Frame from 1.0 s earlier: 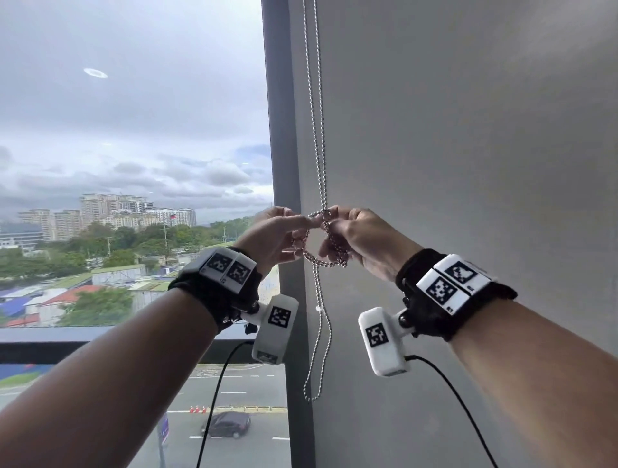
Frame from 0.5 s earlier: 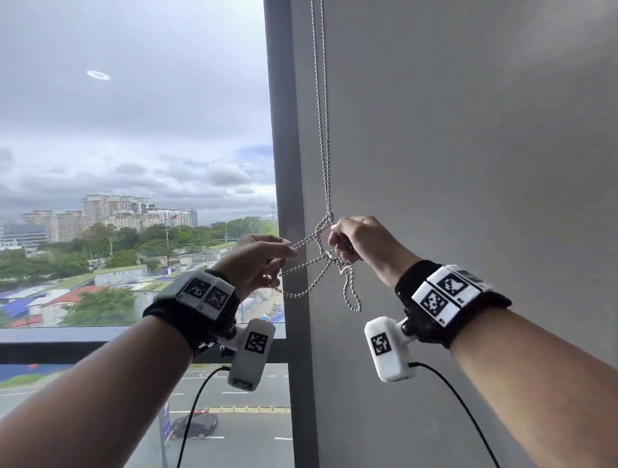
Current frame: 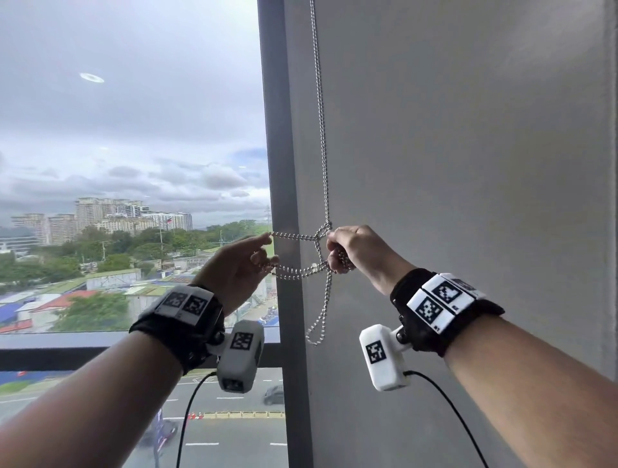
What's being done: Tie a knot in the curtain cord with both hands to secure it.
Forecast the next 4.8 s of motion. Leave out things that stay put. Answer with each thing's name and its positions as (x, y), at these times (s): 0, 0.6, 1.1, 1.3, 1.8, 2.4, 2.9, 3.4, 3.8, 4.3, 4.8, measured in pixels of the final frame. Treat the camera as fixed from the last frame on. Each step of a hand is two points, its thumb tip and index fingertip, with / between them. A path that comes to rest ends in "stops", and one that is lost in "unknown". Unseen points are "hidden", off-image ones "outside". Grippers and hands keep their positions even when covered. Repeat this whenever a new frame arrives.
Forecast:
silver beaded curtain cord: (325, 230) (329, 232) (336, 234) (334, 235) (326, 234) (332, 237) (336, 248) (328, 260) (327, 263) (322, 260) (313, 258)
left hand: (269, 239)/(271, 242) (279, 249)/(275, 259) (270, 257)/(256, 294) (273, 266)/(276, 281) (326, 253)/(328, 257) (329, 237)/(331, 245) (332, 244)/(336, 249) (335, 279)/(341, 289) (334, 310)/(342, 315) (328, 347)/(332, 346) (325, 363)/(329, 360)
right hand: (331, 236)/(329, 248) (334, 236)/(330, 250) (340, 237)/(336, 249) (337, 236)/(333, 250) (323, 243)/(313, 253) (329, 257)/(332, 251) (330, 261)/(344, 251) (335, 271)/(345, 255) (327, 290)/(327, 293) (320, 314)/(323, 323) (316, 327)/(318, 333)

